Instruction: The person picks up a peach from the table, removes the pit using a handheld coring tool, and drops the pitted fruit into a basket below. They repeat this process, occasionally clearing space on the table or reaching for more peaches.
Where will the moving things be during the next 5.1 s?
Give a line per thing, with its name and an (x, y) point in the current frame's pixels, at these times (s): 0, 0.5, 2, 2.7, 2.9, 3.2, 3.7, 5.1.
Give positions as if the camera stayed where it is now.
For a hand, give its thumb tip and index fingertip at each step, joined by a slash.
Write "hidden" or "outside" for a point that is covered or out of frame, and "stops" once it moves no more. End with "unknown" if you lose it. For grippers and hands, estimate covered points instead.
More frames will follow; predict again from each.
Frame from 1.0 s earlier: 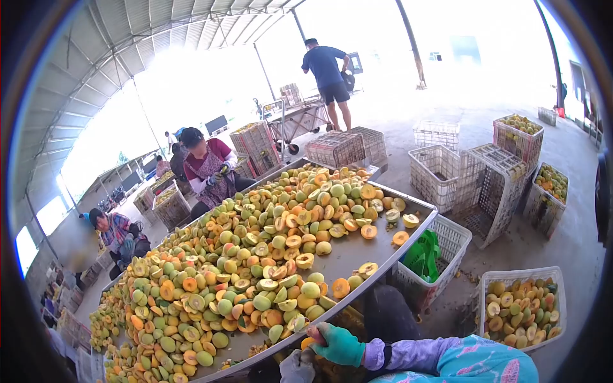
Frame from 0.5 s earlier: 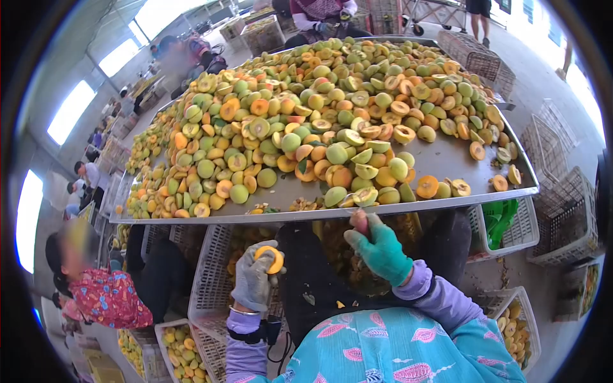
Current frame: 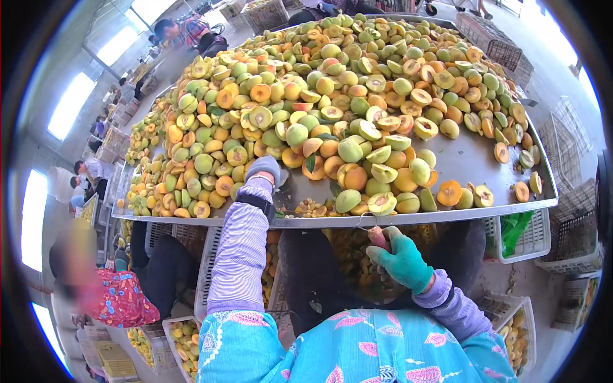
coring tool with reddish handle: (377, 237) (348, 232) (362, 248) (397, 269) (390, 252) (352, 251) (336, 281) (367, 253)
green-skinned yellow peach half: (291, 195) (316, 207) (367, 220) (333, 233) (333, 225) (341, 230) (297, 250) hidden
green-skinned pale peach half: (237, 191) (237, 191) (237, 191) (237, 191) (237, 191) (237, 191) (237, 191) (350, 244)
left hand: (283, 172)/(268, 163) (307, 192)/(326, 186) (355, 197)/(373, 212) (309, 209)/(340, 206) (307, 208)/(333, 201) (318, 211)/(339, 204) (286, 239)/(297, 228) (334, 223)/(352, 210)
right hand: (368, 250)/(374, 242) (346, 246)/(353, 233) (365, 239)/(354, 266) (394, 268)/(396, 275) (380, 270)/(392, 260) (353, 263)/(362, 254) (335, 306)/(339, 291) (363, 265)/(373, 261)

